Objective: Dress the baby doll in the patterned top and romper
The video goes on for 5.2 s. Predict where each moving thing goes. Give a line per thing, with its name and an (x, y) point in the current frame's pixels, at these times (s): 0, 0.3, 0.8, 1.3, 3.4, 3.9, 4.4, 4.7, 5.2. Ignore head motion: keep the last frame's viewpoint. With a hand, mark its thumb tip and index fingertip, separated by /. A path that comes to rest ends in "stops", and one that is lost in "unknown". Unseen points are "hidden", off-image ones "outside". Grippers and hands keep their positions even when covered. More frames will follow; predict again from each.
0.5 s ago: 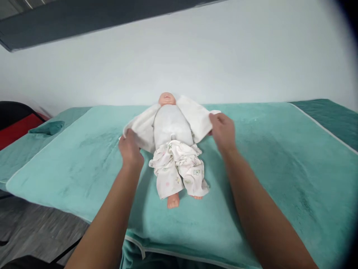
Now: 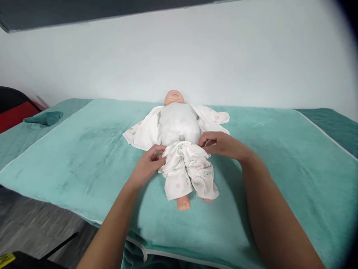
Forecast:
baby doll: (178, 121) (178, 121) (178, 121) (178, 121) (172, 104) (172, 105) stops
white patterned romper pants: (187, 169) (187, 168) (185, 166) (192, 163) (184, 148) (179, 152) (181, 154) (182, 158) (182, 158)
left hand: (168, 158)/(168, 151) (165, 160)/(164, 160) (165, 149)/(166, 147) (172, 153)/(173, 151) unknown
right hand: (201, 150)/(200, 149) (205, 153)/(205, 151) (204, 152)/(206, 151) (202, 131)/(200, 129) (194, 118)/(202, 124) (189, 122)/(191, 120) (194, 123)/(196, 121) (194, 122)/(195, 121) (191, 123)/(195, 123)

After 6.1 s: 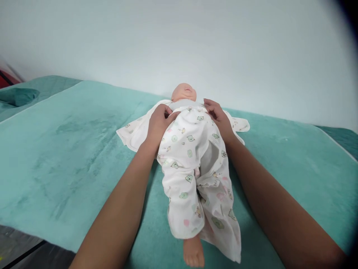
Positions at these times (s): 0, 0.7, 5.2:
white patterned romper pants: (196, 170) (192, 169) (193, 156)
left hand: (179, 112)/(171, 115) (167, 111)/(158, 116) (164, 131)/(173, 128)
right hand: (205, 113)/(205, 115) (199, 107)/(199, 109) (209, 132)/(207, 129)

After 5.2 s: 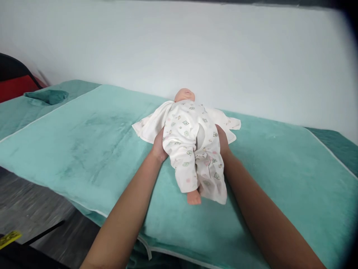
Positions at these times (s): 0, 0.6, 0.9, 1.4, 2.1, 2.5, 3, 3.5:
white patterned romper pants: (194, 148) (189, 143) (190, 143) (189, 145) (191, 150) (192, 154) (192, 154) (191, 158)
left hand: (171, 124)/(178, 122) (180, 198)/(179, 181) (192, 202)/(191, 179) (186, 199)/(186, 181) (181, 206)/(183, 202) (158, 178)/(160, 175) (173, 148)/(176, 139) (179, 152)/(179, 144)
right hand: (206, 126)/(205, 124) (201, 197)/(195, 186) (197, 190)/(193, 184) (202, 197)/(200, 199) (224, 213)/(224, 214) (228, 154)/(225, 160) (201, 151)/(198, 148) (204, 158)/(198, 159)

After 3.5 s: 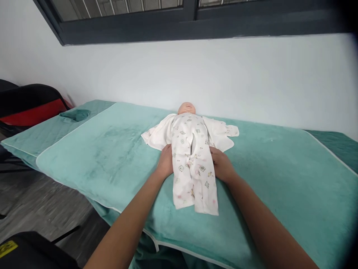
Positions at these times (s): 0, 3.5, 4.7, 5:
white patterned baby top: (162, 132) (168, 137) (187, 141) (187, 140)
white patterned romper pants: (192, 161) (190, 171) stops
left hand: (182, 156)/(182, 149) (153, 142)/(154, 141) (180, 111)/(180, 115) (182, 108)/(181, 112)
right hand: (203, 160)/(198, 162) (203, 127)/(199, 124) (190, 116)/(192, 120) (192, 108)/(191, 113)

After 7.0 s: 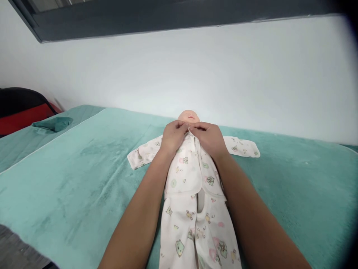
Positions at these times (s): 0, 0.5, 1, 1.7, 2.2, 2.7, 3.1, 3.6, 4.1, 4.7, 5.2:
left hand: (189, 125)/(190, 129) (189, 127)/(190, 127) (190, 128)/(192, 128) (188, 127)/(190, 126) (190, 127)/(191, 127) (189, 128)/(190, 127) (186, 128)/(189, 127) (186, 136)/(189, 138) (190, 140)/(190, 144) (192, 137)/(190, 145) (193, 137)/(191, 142)
right hand: (191, 128)/(188, 129) (194, 128)/(192, 131) (196, 127)/(195, 126) (199, 126)/(194, 126) (199, 125)/(194, 124) (198, 127)/(192, 127) (196, 133)/(190, 130) (194, 149)/(194, 143) (195, 147)/(197, 147) (203, 141)/(200, 144) (203, 142)/(197, 140)

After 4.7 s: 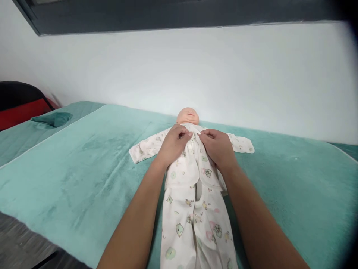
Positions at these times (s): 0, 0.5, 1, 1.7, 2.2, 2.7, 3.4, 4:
left hand: (192, 133)/(189, 139) (192, 133)/(190, 137) (191, 135)/(192, 139) (194, 132)/(190, 142) (189, 136)/(190, 142) (190, 136)/(190, 138) (198, 150)/(194, 152) (200, 151)/(195, 150)
right hand: (201, 137)/(199, 139) (201, 137)/(196, 136) (202, 137)/(196, 135) (198, 137)/(193, 134) (200, 136)/(195, 133) (194, 152)/(203, 154) (201, 148)/(204, 156) (199, 146)/(202, 160)

